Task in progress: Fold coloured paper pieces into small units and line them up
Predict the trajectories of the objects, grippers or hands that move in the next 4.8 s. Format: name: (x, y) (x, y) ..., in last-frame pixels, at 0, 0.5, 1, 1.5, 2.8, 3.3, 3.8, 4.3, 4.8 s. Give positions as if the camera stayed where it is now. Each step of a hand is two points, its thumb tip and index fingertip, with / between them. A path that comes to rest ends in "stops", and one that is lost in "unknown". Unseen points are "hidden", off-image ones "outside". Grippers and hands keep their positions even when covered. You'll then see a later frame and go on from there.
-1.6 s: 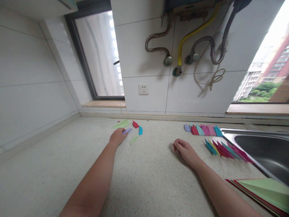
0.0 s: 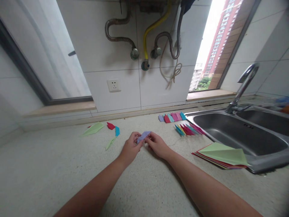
left hand: (144, 140)/(141, 137) (143, 141)/(141, 135) (142, 141)/(143, 138) (142, 139)/(142, 137) (143, 139)/(142, 138) (143, 140)/(142, 139) (144, 140)/(143, 140) (145, 144)/(144, 142) (143, 140)/(142, 139)

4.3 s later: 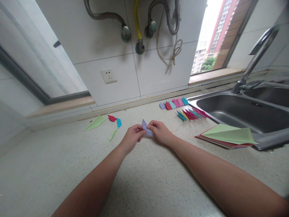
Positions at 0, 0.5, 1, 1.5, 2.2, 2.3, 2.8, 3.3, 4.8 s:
lavender folded paper unit: (147, 128) (145, 127) (140, 123) (140, 122) (144, 121) (144, 121) (144, 120) (144, 121) (177, 110)
left hand: (147, 131)/(146, 130) (145, 129)/(144, 128) (141, 126)/(140, 125) (137, 124)/(138, 122) (138, 124)/(137, 121) (138, 124)/(138, 121) (137, 123)/(136, 120) (136, 123)/(136, 122) (139, 125)/(141, 126)
right hand: (147, 126)/(149, 130) (147, 127)/(148, 129) (146, 129)/(147, 129) (149, 124)/(149, 124) (153, 121)/(152, 121) (153, 121)/(152, 121) (153, 121)/(152, 119) (153, 120)/(153, 121) (184, 115)/(184, 117)

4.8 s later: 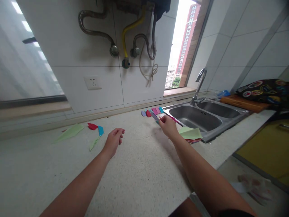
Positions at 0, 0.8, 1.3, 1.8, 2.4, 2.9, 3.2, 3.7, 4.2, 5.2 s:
lavender folded paper unit: (155, 117) (156, 123) stops
small light green folded paper unit: (94, 143) (94, 143) (94, 143) (94, 143) (94, 143) (94, 143) (94, 143) (94, 142) (95, 140) (120, 131)
left hand: (123, 131)/(125, 132) (125, 132)/(127, 134) (126, 133)/(127, 135) (126, 132)/(128, 134) (126, 132)/(128, 135) (128, 133)/(129, 136) (129, 135)/(130, 135) (105, 126)/(106, 125) (97, 141)/(95, 139) (121, 130)/(121, 128)
right hand: (161, 121)/(161, 122) (161, 125)/(161, 125) (161, 126)/(161, 125) (150, 128)/(152, 129) (126, 138)/(128, 139) (129, 139)/(130, 141) (130, 138)/(131, 141) (130, 137)/(131, 140) (131, 137)/(131, 140) (130, 134)/(130, 138)

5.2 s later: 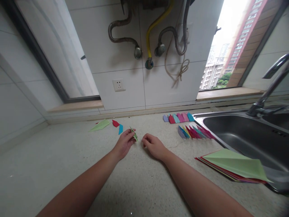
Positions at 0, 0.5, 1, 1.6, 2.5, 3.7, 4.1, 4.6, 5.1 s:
small light green folded paper unit: (134, 134) (137, 135) (138, 138) (137, 138) (142, 134) (143, 134) (141, 135) (141, 133) (142, 136)
left hand: (135, 133)/(136, 131) (138, 135)/(137, 134) (139, 136)/(138, 135) (140, 139)/(138, 139) (141, 138)/(140, 138) (141, 137)/(141, 140) (141, 138)/(140, 138) stops
right hand: (144, 140)/(144, 143) (143, 140)/(143, 143) (143, 140)/(143, 142) (140, 145)/(141, 144) (145, 136)/(146, 145) (146, 135)/(147, 143) (145, 137)/(145, 142) (143, 139)/(143, 139) (145, 137)/(145, 138)

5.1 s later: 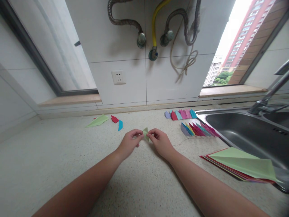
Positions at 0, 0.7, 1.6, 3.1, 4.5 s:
small light green folded paper unit: (146, 134) (145, 135) (144, 137) (144, 139) (141, 129)
left hand: (144, 136)/(144, 135) (145, 137)/(144, 136) (144, 134)/(143, 136) (145, 141)/(144, 137) (138, 129)/(137, 129)

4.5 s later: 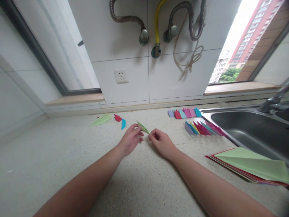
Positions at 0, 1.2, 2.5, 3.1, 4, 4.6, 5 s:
small light green folded paper unit: (144, 128) (143, 127) (161, 121) (147, 130) (136, 129) (137, 129) (145, 134)
left hand: (141, 128)/(140, 128) (138, 127)/(137, 123) (141, 129)/(142, 131) (140, 127)/(141, 129) (133, 126)/(136, 125) (136, 126)/(138, 125) (143, 132)/(147, 129)
right hand: (149, 136)/(151, 138) (155, 132)/(153, 133) (160, 128)/(160, 129) (157, 127)/(157, 130) (152, 133)/(150, 136) (151, 135)/(149, 139) (149, 139)/(147, 137)

